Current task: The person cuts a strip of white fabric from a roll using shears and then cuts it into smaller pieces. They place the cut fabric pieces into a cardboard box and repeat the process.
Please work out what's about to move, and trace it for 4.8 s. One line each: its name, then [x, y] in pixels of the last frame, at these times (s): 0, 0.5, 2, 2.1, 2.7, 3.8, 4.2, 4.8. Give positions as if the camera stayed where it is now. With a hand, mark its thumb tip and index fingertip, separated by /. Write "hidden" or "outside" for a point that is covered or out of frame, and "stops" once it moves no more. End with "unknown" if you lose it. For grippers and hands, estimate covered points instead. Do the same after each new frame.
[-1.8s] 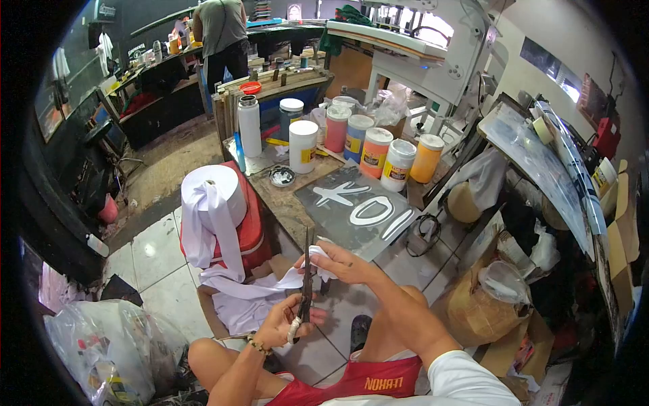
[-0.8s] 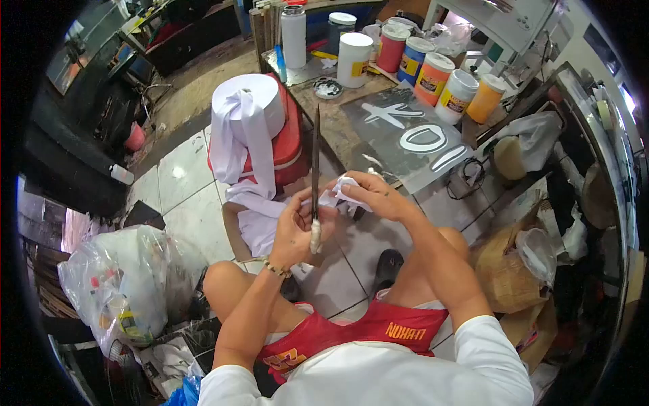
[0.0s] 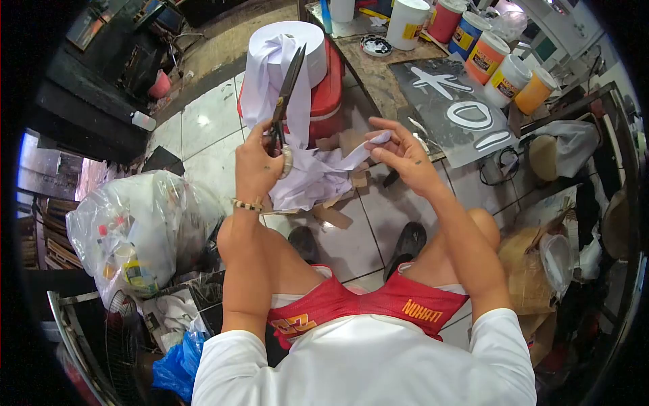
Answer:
large metal shears: [281, 114] [321, 149] [389, 161] [390, 162] [398, 171] [397, 176] [385, 163] [342, 123]
long white fabric strip: [330, 165] [358, 153] [358, 131] [359, 129] [365, 133] [353, 137] [332, 147] [284, 144]
left hand: [285, 147]/[275, 122] [340, 169]/[331, 135] [392, 212]/[397, 172] [392, 212]/[396, 173] [388, 218]/[398, 183] [392, 225]/[400, 179] [389, 210]/[394, 165] [348, 165]/[333, 131]
right hand: [376, 149]/[373, 119] [408, 120]/[415, 118] [446, 114]/[457, 116] [450, 115]/[457, 114] [428, 129]/[417, 128] [415, 143]/[395, 136] [402, 161]/[394, 161] [367, 167]/[359, 144]

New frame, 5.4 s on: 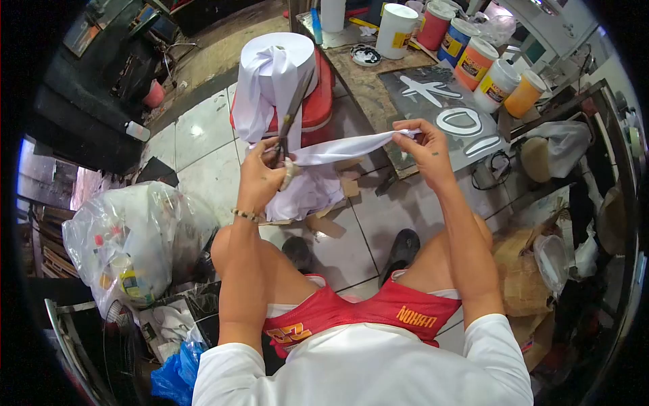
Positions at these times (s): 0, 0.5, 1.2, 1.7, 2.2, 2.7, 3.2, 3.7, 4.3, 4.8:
large metal shears: [287, 127] [384, 193] [374, 175] [380, 184] [387, 185] [386, 184] [378, 175] [346, 159] [276, 122] [299, 137]
long white fabric strip: [330, 151] [344, 142] [346, 137] [347, 139] [354, 139] [345, 148] [330, 156] [303, 155] [316, 166] [346, 157]
cut white fabric piece: hidden hidden hidden hidden hidden hidden hidden [374, 172] [291, 197] hidden
left hand: [296, 166]/[283, 139] [380, 242]/[388, 203] [375, 217]/[381, 180] [379, 229]/[387, 191] [382, 236]/[394, 195] [382, 234]/[389, 194] [378, 228]/[385, 180] [370, 198]/[359, 159] [279, 160]/[268, 135] [310, 168]/[297, 141]
right hand: [396, 133]/[397, 127] [425, 123]/[425, 117] [428, 125]/[431, 113] [433, 128]/[423, 116] [418, 134]/[392, 124] [414, 135]/[390, 130] [391, 155]/[373, 150] [373, 164]/[359, 152] [368, 159]/[365, 133] [402, 127]/[405, 123]

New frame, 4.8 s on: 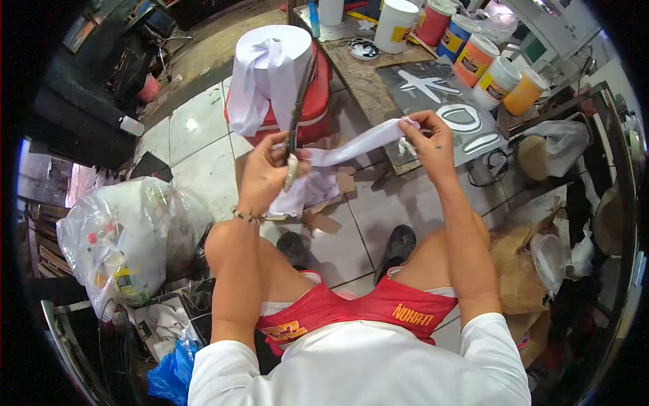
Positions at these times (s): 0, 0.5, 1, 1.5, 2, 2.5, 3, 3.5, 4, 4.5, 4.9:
large metal shears: [294, 132] [396, 202] [371, 168] [383, 185] [385, 185] [384, 185] [379, 180] [351, 157] [329, 146] [329, 145] [297, 126]
long white fabric strip: [343, 152] [365, 150] [351, 141] [358, 154] [360, 157] [349, 161] [337, 160] [308, 147] [299, 136] [297, 129] [320, 158]
cut white fabric piece: hidden hidden hidden hidden hidden hidden hidden [390, 159] [360, 170] [357, 177] [302, 193]
left hand: [306, 164]/[293, 135] [386, 244]/[400, 214] [377, 217]/[382, 174] [378, 229]/[389, 192] [378, 238]/[391, 192] [379, 233]/[391, 194] [378, 230]/[386, 184] [371, 200]/[366, 159] [356, 181]/[335, 144] [352, 183]/[333, 140] [306, 158]/[293, 128]
right hand: [401, 122]/[404, 119] [434, 106]/[440, 106] [438, 117]/[446, 104] [444, 124]/[421, 128] [418, 147]/[403, 126] [412, 147]/[396, 130] [399, 153]/[384, 138] [387, 171]/[372, 146] [356, 171]/[345, 165] [356, 173]/[344, 168] [354, 167]/[341, 164]

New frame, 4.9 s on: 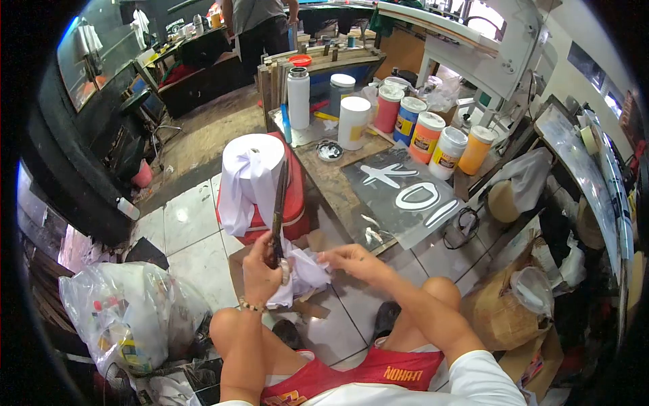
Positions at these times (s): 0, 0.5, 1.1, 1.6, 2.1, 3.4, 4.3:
large metal shears: [278, 231] [250, 236] [360, 278] [347, 258] [342, 256] [348, 267] [337, 268]
long white fabric strip: [299, 256] [312, 259] [332, 245] [327, 245] [326, 240] [318, 252] [305, 258]
left hand: [288, 256]/[275, 234] [247, 261]/[240, 245] [351, 317]/[364, 289] [347, 293]/[354, 268] [347, 296]/[349, 267] [344, 305]/[348, 272] [341, 303]/[343, 262]
right hand: [326, 260]/[317, 259] [343, 247]/[342, 232] [386, 198]/[390, 198] [382, 202]/[386, 202] [390, 204]/[392, 198] [366, 225]/[363, 223] [351, 239]/[344, 240]

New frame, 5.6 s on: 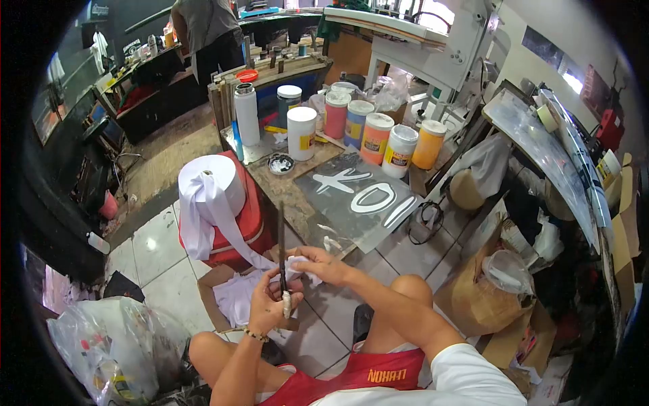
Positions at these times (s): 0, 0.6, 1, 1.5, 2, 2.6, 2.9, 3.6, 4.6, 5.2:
large metal shears: [283, 272] [236, 248] [212, 254] [249, 267] [270, 254] [273, 260] [299, 285] [302, 274] [309, 280] [300, 278]
long white fabric strip: [256, 261] [256, 260] [262, 266] [275, 268] [245, 260] [253, 264] [282, 262] [276, 256] [269, 268] [257, 266]
cut white fabric piece: [300, 269] [258, 297] [243, 303] hidden hidden hidden hidden hidden hidden hidden
left hand: [301, 295]/[285, 268] [248, 276]/[234, 256] [218, 283]/[207, 265] [259, 281]/[243, 258] [271, 288]/[257, 260] [282, 292]/[265, 262] [302, 304]/[310, 282] [313, 308]/[312, 277] [313, 321]/[312, 279] [307, 318]/[308, 277]
right hand: [293, 264]/[286, 258] [287, 268]/[281, 248] [298, 260]/[291, 243] [301, 256]/[296, 242] [299, 253]/[294, 246] [304, 244]/[313, 239] [327, 214]/[336, 216] [334, 212]/[343, 210] [315, 256]/[320, 260] [303, 256]/[295, 258]

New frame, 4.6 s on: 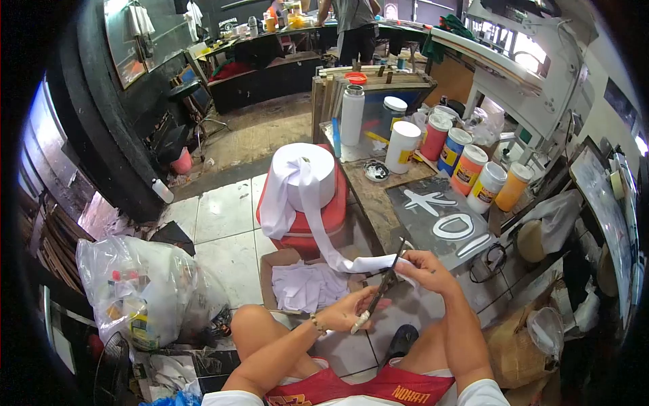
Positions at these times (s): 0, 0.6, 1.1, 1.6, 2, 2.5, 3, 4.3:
large metal shears: [383, 286] [378, 282] [376, 281] [354, 258] [340, 261] [297, 233] [345, 271] [379, 283]
long white fabric strip: [350, 265] [341, 259] [340, 261] [333, 246] [321, 246] [341, 257] [360, 255] [366, 252]
cut white fabric piece: hidden hidden hidden [383, 276] [350, 279] [308, 290] hidden hidden
left hand: [375, 325]/[384, 286] [373, 320]/[384, 283] [371, 314]/[381, 284] [365, 287]/[358, 257] [356, 278]/[342, 255] [303, 258]/[292, 242] [355, 287]/[349, 265] [377, 315]/[380, 289]
right hand: [397, 266]/[399, 270] [388, 262]/[378, 263] [390, 251]/[377, 253] [379, 262]/[372, 264] [356, 273]/[348, 270] [382, 258]/[384, 242] [421, 229]/[426, 230] [421, 242]/[419, 233]

